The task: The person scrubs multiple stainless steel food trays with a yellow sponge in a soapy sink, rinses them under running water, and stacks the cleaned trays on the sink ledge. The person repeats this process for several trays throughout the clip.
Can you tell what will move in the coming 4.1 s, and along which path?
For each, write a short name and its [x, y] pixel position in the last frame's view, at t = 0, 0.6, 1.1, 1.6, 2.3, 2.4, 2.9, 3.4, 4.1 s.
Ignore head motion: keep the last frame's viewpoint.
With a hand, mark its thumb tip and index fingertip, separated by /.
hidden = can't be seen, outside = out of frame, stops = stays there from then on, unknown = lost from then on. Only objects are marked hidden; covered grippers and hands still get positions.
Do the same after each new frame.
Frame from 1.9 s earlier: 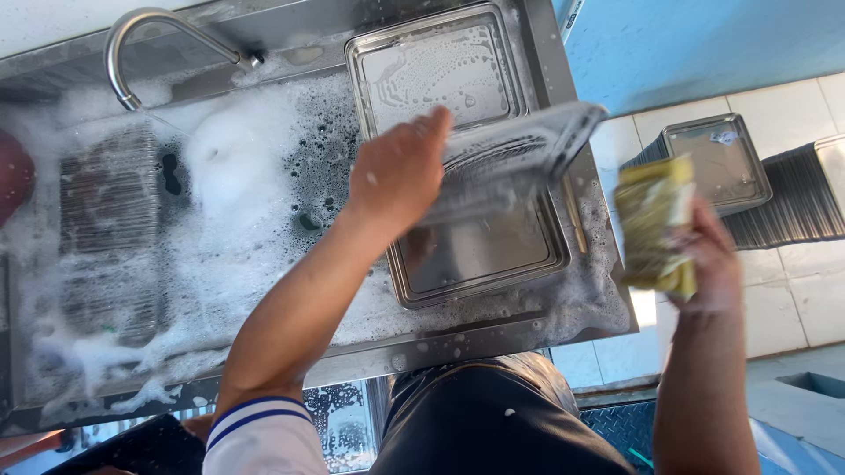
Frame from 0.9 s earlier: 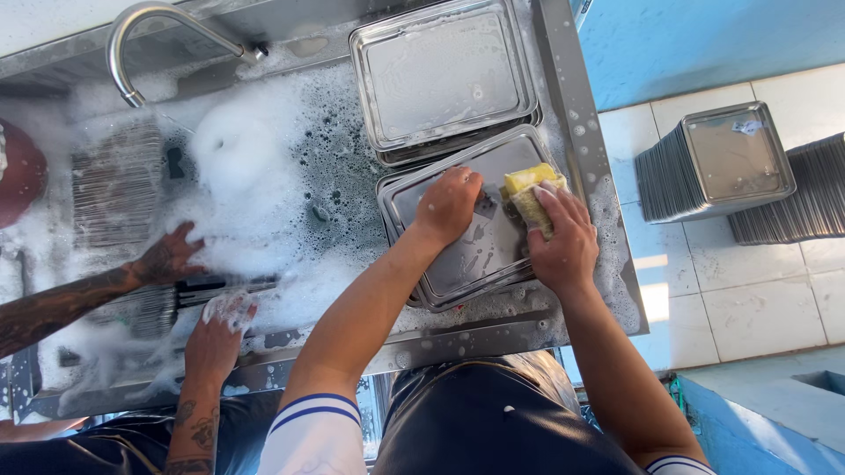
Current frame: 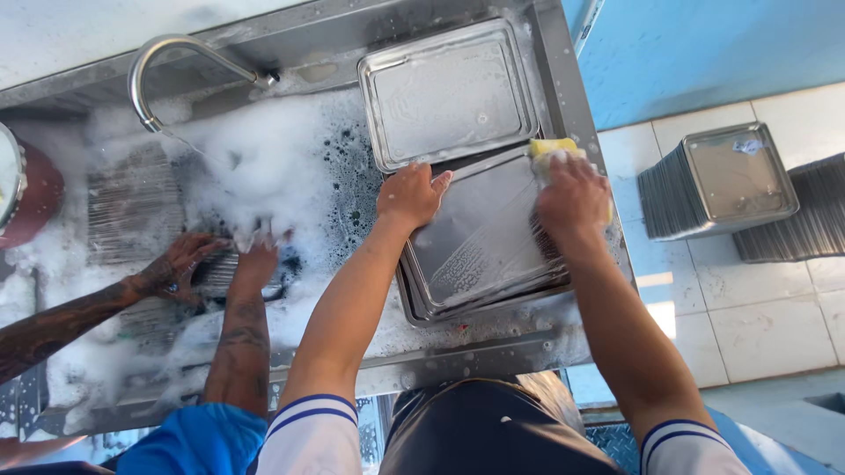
yellow sponge: [556, 158] [621, 145] [502, 220] [485, 272] [617, 229] [550, 232] [532, 236] [524, 234] [422, 351]
stainless steel tray: [486, 227] [488, 162] [441, 81] [439, 100] stops
white paper label: hidden hidden hidden hidden [473, 230] [475, 236] [497, 262] [464, 315] [409, 405]
left hand: [447, 178]/[425, 186] [428, 156]/[396, 163] [421, 155]/[421, 142] [434, 189]/[434, 178] [475, 316]/[482, 300] [482, 324]/[483, 285] [488, 259]/[490, 255] [506, 310]/[506, 310] [434, 186]/[425, 220]
right hand: [549, 181]/[547, 161] [606, 184]/[604, 155] [507, 252]/[496, 220] [504, 306]/[489, 279] [624, 237]/[624, 211] [568, 255]/[562, 229] [538, 271]/[534, 240] [531, 263]/[517, 239] [431, 366]/[409, 356]

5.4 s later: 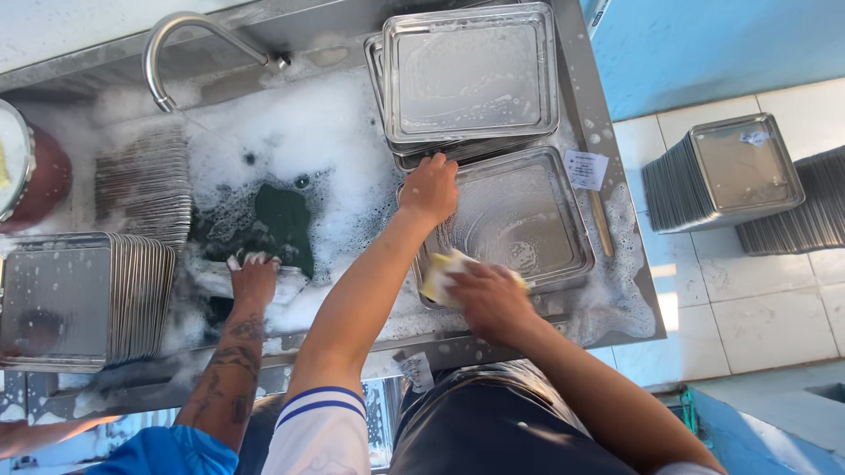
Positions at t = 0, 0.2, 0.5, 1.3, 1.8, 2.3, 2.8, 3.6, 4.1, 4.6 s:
yellow sponge: [456, 277] [555, 242] [580, 235] [598, 216] [553, 231] [553, 234] [475, 247] [548, 235] [523, 231] [486, 217]
stainless steel tray: [502, 227] [490, 224] [483, 220] [506, 243] [499, 231] [501, 232] [501, 231] [534, 194] [471, 48] [467, 68]
white paper label: hidden hidden hidden [515, 257] [520, 241] [513, 234] [546, 140] hidden hidden hidden
left hand: [450, 184]/[449, 173] [417, 197]/[414, 186] [409, 241]/[395, 233] [425, 261]/[461, 234] [521, 264]/[514, 230] [497, 231]/[501, 227] [588, 219]/[606, 199] [474, 190]/[449, 186] [436, 131]/[440, 118] [408, 119]/[369, 94]
right hand: [471, 305]/[448, 287] [565, 276]/[553, 251] [584, 239]/[577, 207] [598, 235]/[605, 201] [560, 240]/[562, 205] [558, 244]/[558, 208] [501, 293]/[493, 267] [562, 279]/[563, 245] [530, 264]/[522, 238] [490, 251]/[485, 229]

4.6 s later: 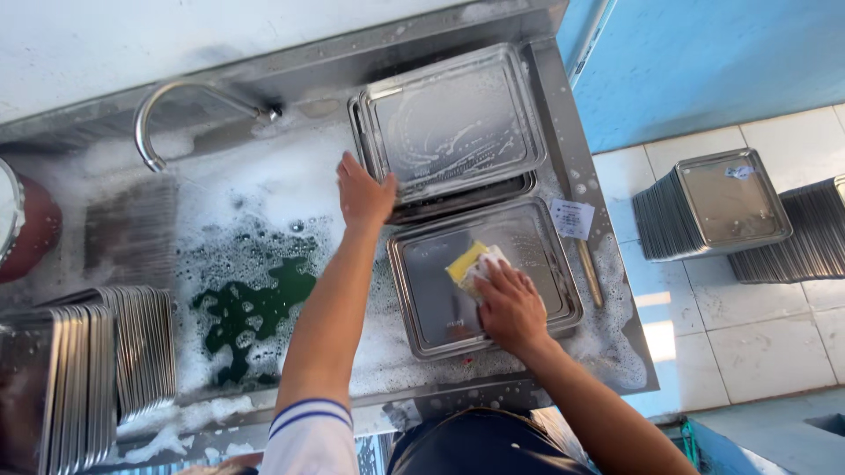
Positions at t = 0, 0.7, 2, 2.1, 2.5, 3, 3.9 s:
yellow sponge: [477, 268] [481, 258] [523, 227] [494, 247] [524, 253] [542, 321] [536, 286]
stainless steel tray: [452, 123] [445, 125] [451, 135] [447, 140] [446, 151] stops
stainless steel tray: [485, 277] [485, 277] [485, 277] [485, 277] [485, 277] [485, 277] [479, 302]
left hand: [395, 173]/[356, 151] [420, 149]/[390, 105] [494, 194]/[496, 164] [479, 199]/[483, 173] [420, 254]/[420, 237] [461, 235]/[459, 229] [484, 282]/[478, 262]
right hand: [482, 302]/[476, 280] [489, 295]/[483, 271] [513, 255]/[511, 225] [475, 270]/[467, 246] [519, 281]/[517, 252] [553, 350]/[545, 325] [539, 318]/[539, 287]

